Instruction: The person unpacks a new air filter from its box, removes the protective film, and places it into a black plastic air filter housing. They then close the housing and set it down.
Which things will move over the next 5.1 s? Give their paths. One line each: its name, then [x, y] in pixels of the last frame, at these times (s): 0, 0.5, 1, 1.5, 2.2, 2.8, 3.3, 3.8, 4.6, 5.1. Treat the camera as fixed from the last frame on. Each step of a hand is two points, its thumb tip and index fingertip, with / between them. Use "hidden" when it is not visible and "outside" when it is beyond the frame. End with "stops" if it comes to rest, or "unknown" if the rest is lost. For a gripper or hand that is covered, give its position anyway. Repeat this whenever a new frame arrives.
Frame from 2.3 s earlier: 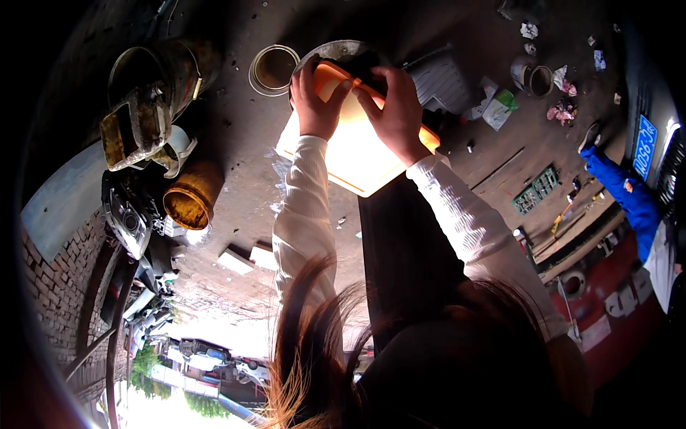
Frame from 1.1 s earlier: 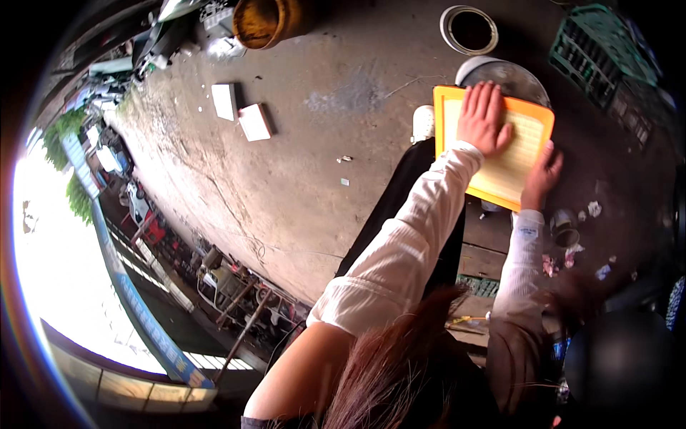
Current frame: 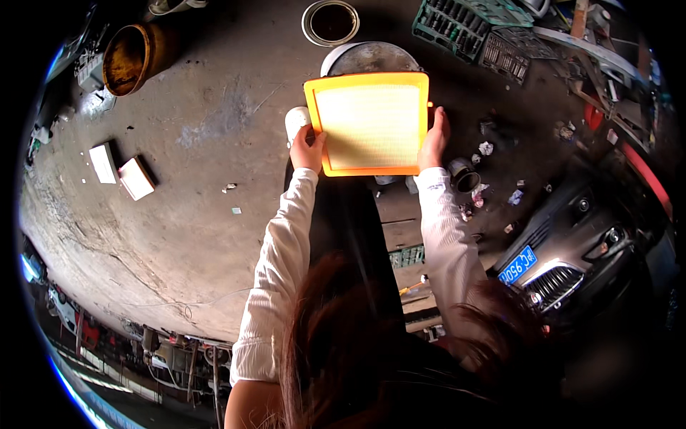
orange-rimmed air filter: [370, 124] [371, 126] [374, 125] [376, 124] [378, 120] [375, 123] [381, 123] [388, 122] [382, 119] [365, 119]
left hand: [321, 134]/[312, 127] [324, 137]/[315, 127] [328, 136]/[318, 127] [329, 136]/[318, 126] [328, 132]/[318, 125] [315, 126]/[319, 122] [323, 131]/[323, 124] [337, 143]/[335, 128] [325, 134]/[329, 120] [325, 135]/[306, 119]
right hand: [440, 108]/[435, 107] [424, 107]/[425, 107] [426, 107]/[427, 108] [443, 106]/[430, 107] [443, 103]/[431, 107] [427, 142]/[432, 135] [427, 138]/[435, 136] [438, 140]/[444, 139] [432, 133]/[441, 133] [414, 137]/[427, 134]

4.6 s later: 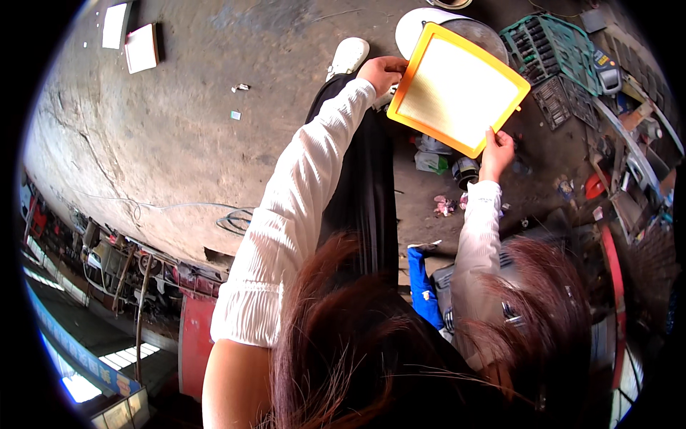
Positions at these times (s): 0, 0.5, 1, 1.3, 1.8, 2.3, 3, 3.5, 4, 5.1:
orange-rimmed air filter: [457, 91] [452, 85] [478, 111] [464, 102] [452, 94] hidden hidden [477, 107] [473, 102] [469, 83]
black ribbed housing cover: hidden hidden [460, 124] [460, 124] [434, 105] [440, 111] [432, 105] [442, 122] [467, 181] [471, 191]
black plastic housing base: hidden hidden [503, 99] [488, 99] [475, 90] hidden hidden [497, 102] [496, 99] hidden
left hand: [400, 75]/[407, 64] [400, 75]/[389, 51] [497, 94]/[498, 55] [495, 89]/[498, 51] [496, 88]/[502, 51] unknown
right hand: [488, 127]/[495, 131] [472, 121]/[483, 126] [478, 128]/[481, 127] [442, 149]/[440, 149] [436, 128]/[433, 135] [427, 124]/[440, 133] [447, 119]/[439, 124] [454, 140]/[441, 144] [470, 214]/[457, 203] [482, 219]/[474, 205]

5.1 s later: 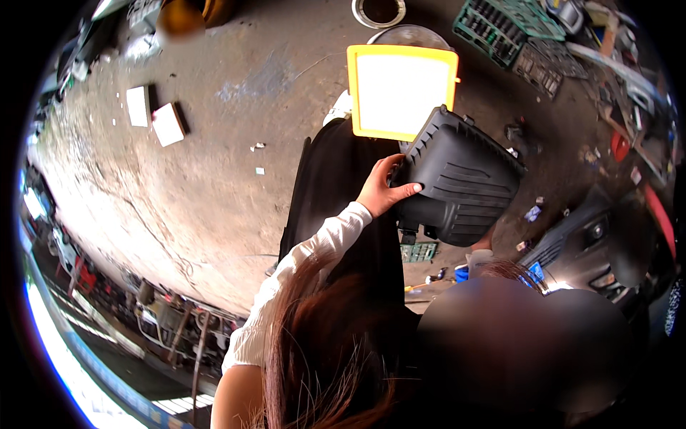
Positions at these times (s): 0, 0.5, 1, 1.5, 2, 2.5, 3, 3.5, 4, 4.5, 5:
black ribbed housing cover: [459, 180] [431, 130] [418, 105] [411, 101] [406, 102] [407, 102] [407, 103] [409, 105] [412, 106] [412, 102] [432, 99]
left hand: [419, 193]/[400, 154] [384, 157]/[361, 121] [368, 119]/[357, 103] [369, 117]/[359, 105] [364, 117]/[354, 103] [365, 118]/[354, 103] [379, 137]/[356, 104] [379, 136]/[354, 108] [381, 137]/[356, 111] [366, 128]/[356, 103] [397, 80]/[369, 58]
right hand: [493, 210]/[483, 199] [485, 154]/[476, 148] [478, 118]/[476, 118] [451, 109]/[464, 99] [440, 110]/[464, 97] [443, 110]/[463, 98] [441, 113]/[465, 99] [444, 113]/[465, 100] [445, 121]/[468, 106] [446, 112]/[467, 97] [475, 122]/[480, 117]

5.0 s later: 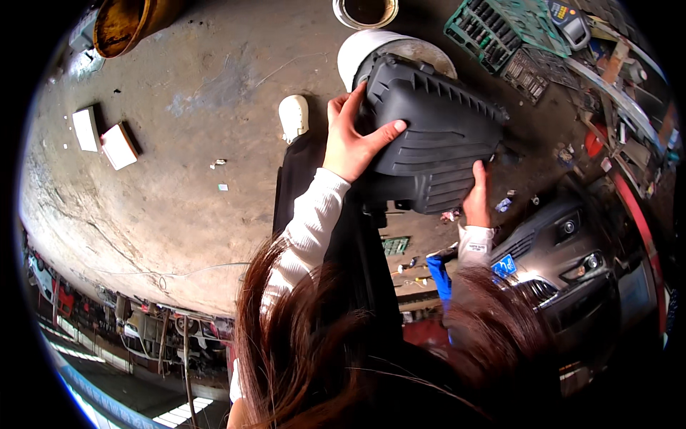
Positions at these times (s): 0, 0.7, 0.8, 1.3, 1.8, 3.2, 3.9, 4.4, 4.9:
orange-rimmed air filter: hidden [438, 73] [443, 76] [448, 76] [451, 81] [403, 48] [392, 38] [416, 57] [451, 77]
black ribbed housing cover: [431, 137] [433, 139] [432, 140] [427, 140] [427, 146] [421, 132] [415, 127] [419, 133] [418, 138]
black plastic housing base: hidden [386, 58] [389, 55] [412, 60] [437, 67] hidden hidden hidden [444, 69]
left hand: [401, 129]/[360, 86] [407, 130]/[367, 86] [404, 130]/[366, 87] [392, 124]/[360, 84] [390, 131]/[359, 88] [385, 99]/[352, 76] [377, 83]/[349, 61] [383, 100]/[355, 72] [385, 52]/[384, 48]
right hand: [474, 163]/[475, 148] [469, 174]/[472, 155] [468, 174]/[472, 156] [469, 169]/[476, 151] [460, 176]/[477, 153] [477, 152]/[476, 141] [474, 141]/[471, 127] [434, 172]/[475, 158] [436, 170]/[473, 154]

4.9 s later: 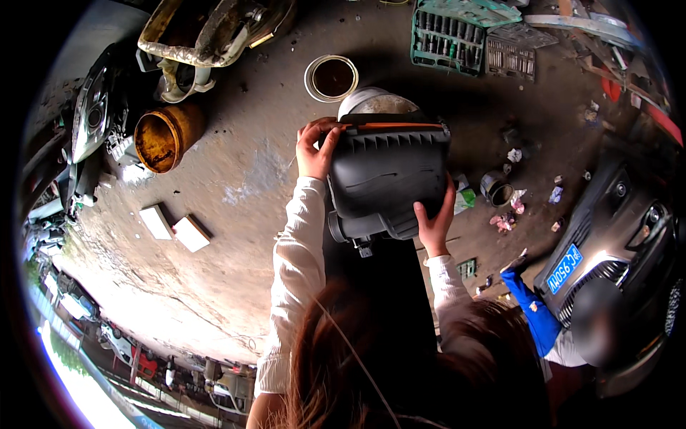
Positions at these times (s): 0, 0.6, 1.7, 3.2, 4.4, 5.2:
orange-rimmed air filter: [386, 127] [398, 138] [400, 135] [367, 137] [404, 127] [384, 93]
black ribbed housing cover: [388, 182] [390, 182] [392, 179] [379, 164] [389, 180] [371, 164]
black plastic housing base: [386, 118] [391, 129] [393, 126] [384, 124] [393, 114] [409, 122]
left hand: [336, 130]/[337, 126] [349, 141]/[347, 133] [334, 100]/[349, 121] [330, 126]/[348, 130] [349, 142]/[349, 112] [340, 104]/[334, 93]
right hand: [415, 201]/[448, 173] [430, 207]/[449, 186] [438, 204]/[447, 190] [370, 145]/[377, 131] [449, 227]/[454, 224] [408, 219]/[388, 208]

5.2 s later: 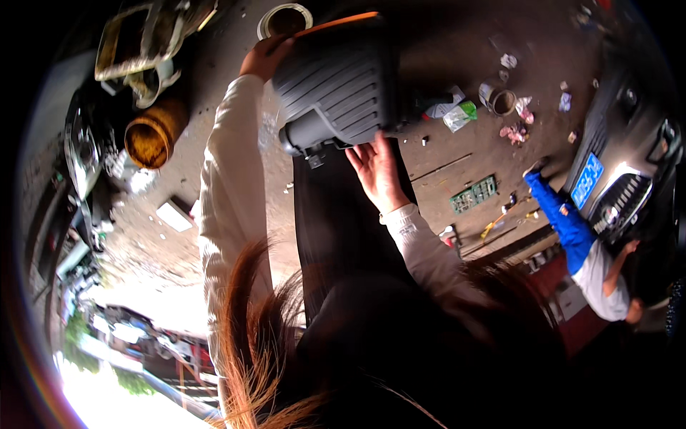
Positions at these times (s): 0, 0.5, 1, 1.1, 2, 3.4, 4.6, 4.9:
orange-rimmed air filter: [338, 21] [317, 19] [327, 38] [329, 41] [344, 71] [311, 28] [326, 75] [320, 68]
black ribbed housing cover: [334, 88] [324, 84] [317, 85] [308, 80] [300, 75] [310, 104] [443, 163] [415, 124]
black plastic housing base: [365, 40] [377, 42] [377, 59] [376, 56] [383, 77] [375, 58] [391, 70] hidden
left hand: [288, 43]/[283, 37] [276, 35]/[274, 32] [265, 27]/[269, 26] [258, 25]/[262, 24] [253, 11]/[253, 17] [244, 66]/[248, 64] [266, 67]/[273, 70] [272, 62]/[276, 65]
right hand: [384, 133]/[365, 128] [352, 134]/[358, 126] [363, 131]/[365, 121] [362, 130]/[365, 119] [356, 126]/[352, 118] [384, 131]/[364, 120] [461, 184]/[447, 168] [468, 153]/[450, 138]

